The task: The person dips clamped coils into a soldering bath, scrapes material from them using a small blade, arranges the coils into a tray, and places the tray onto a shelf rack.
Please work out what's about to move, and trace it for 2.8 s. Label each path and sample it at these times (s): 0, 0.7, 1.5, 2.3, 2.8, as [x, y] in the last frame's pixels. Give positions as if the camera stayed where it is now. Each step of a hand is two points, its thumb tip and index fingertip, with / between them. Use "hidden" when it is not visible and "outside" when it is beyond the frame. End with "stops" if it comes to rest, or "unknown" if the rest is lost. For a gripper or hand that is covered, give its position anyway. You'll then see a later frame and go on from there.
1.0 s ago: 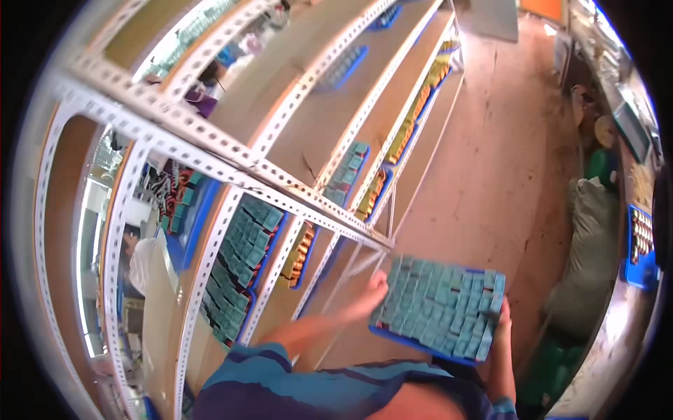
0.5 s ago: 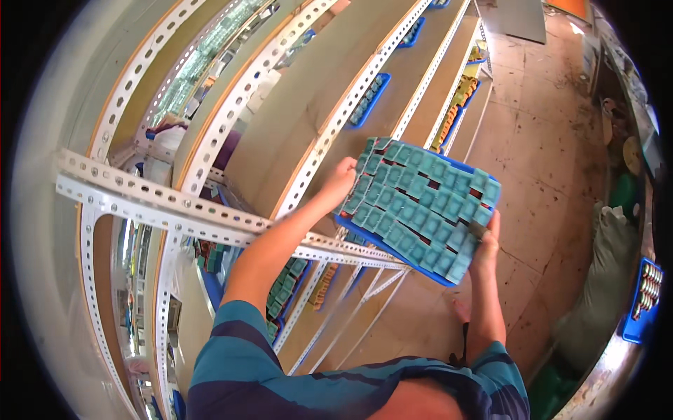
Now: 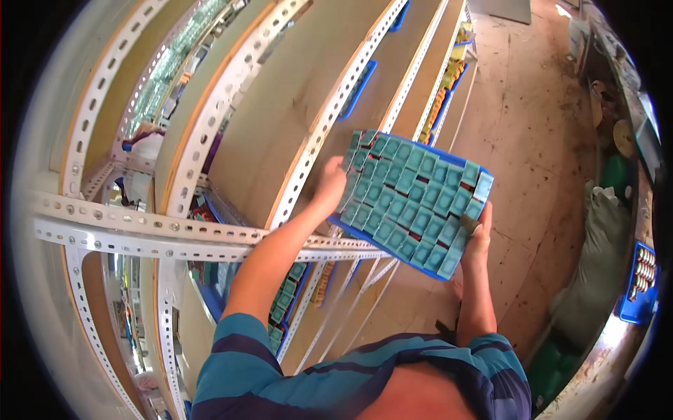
blue tray of teal coils: [410, 203] [386, 189] [340, 184] [350, 190] [319, 190]
left hand: [340, 169]/[348, 162] [261, 242]/[265, 228] [257, 232]/[268, 213] [295, 232]/[289, 223] [272, 222]/[274, 213]
right hand: [481, 225]/[473, 191] [438, 190]/[442, 169] [369, 204]/[376, 188] [375, 196]/[365, 180] [336, 200]/[330, 190]

